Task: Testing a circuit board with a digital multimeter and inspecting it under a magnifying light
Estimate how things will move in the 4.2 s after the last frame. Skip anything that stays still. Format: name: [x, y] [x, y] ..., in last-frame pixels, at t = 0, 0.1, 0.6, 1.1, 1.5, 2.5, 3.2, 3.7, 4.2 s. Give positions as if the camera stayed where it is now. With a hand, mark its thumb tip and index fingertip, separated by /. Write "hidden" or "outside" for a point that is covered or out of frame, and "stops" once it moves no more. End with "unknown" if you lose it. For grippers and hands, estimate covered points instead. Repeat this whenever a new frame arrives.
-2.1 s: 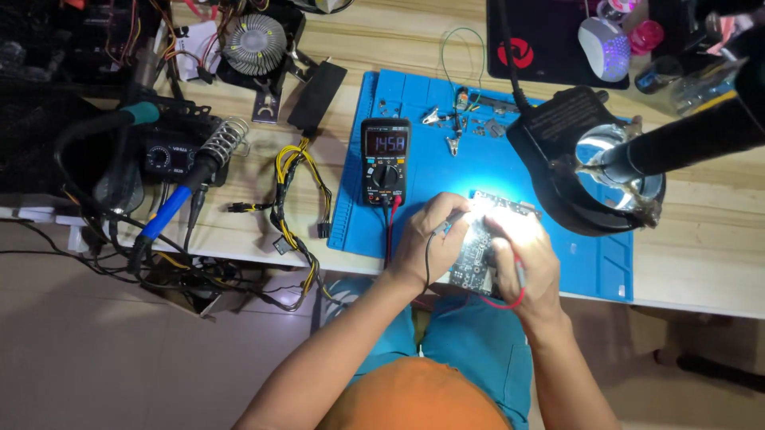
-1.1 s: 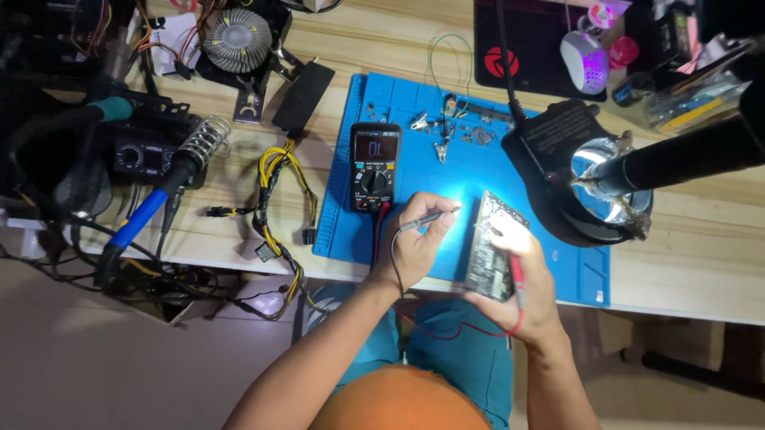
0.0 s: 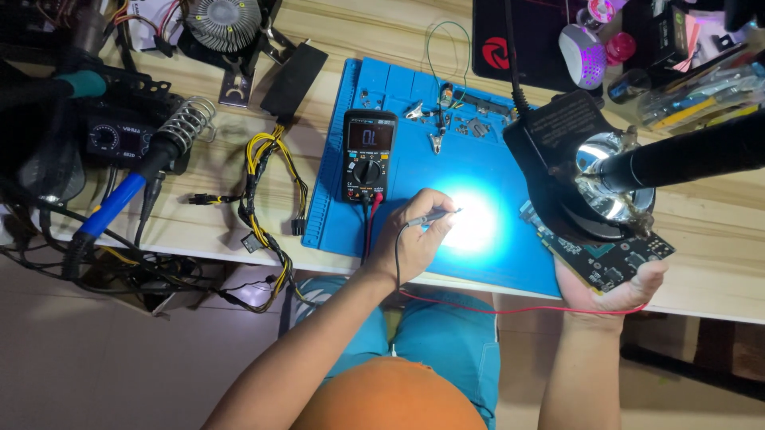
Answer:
dark circuit board: [598, 248] [599, 249] [596, 249] [595, 249] [595, 249] [596, 251] [553, 257] [475, 255] [479, 256]
red multimeter probe: hidden hidden hidden hidden hidden hidden [578, 263] [483, 280] [511, 270]
left hand: [453, 216]/[452, 208] [453, 217]/[452, 209] [451, 219]/[451, 210] [453, 218]/[452, 210] [452, 219]/[453, 211] [450, 224]/[452, 215] [447, 218]/[446, 209] [453, 222]/[453, 214] [453, 231]/[455, 219]
right hand: [635, 265]/[615, 189] [633, 264]/[613, 190] [608, 308]/[594, 240] [625, 329]/[605, 254] [628, 333]/[606, 256] [667, 273]/[626, 188] [546, 298]/[566, 219] [446, 307]/[464, 250] [495, 263]/[483, 236]

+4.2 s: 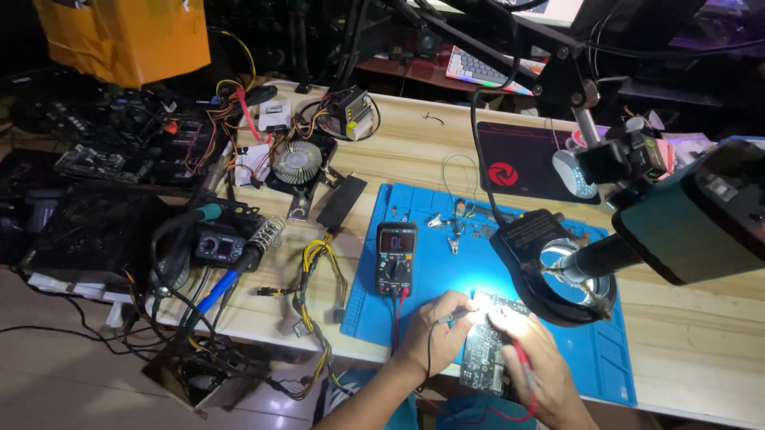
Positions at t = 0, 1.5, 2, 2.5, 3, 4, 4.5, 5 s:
red multimeter probe: [522, 356] [517, 328] [518, 328] [516, 325] [515, 321] [519, 323] [519, 331] [519, 331]
right hand: [506, 348]/[494, 323] [500, 319]/[495, 313] [499, 318]/[494, 312] [498, 316]/[496, 309] [497, 315]/[494, 308] [499, 316]/[495, 309] stops

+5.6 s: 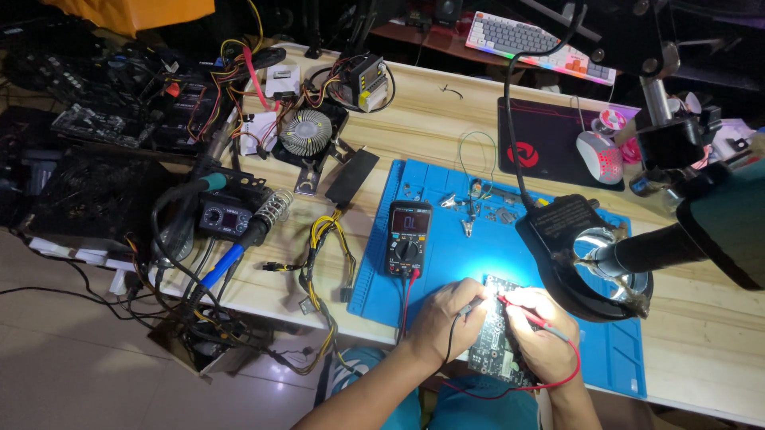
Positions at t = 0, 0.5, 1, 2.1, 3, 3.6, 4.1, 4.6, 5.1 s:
red multimeter probe: [533, 318] [533, 317] [532, 314] [534, 317] [535, 319] [521, 359] [516, 352] [530, 363] [530, 327]
right hand: [515, 307]/[505, 299] [512, 306]/[506, 298] [512, 304]/[507, 297] [514, 307]/[506, 296] [519, 308]/[509, 300] [488, 379]/[503, 336] [485, 369]/[497, 327] [507, 351]/[504, 320] [513, 314]/[513, 297]

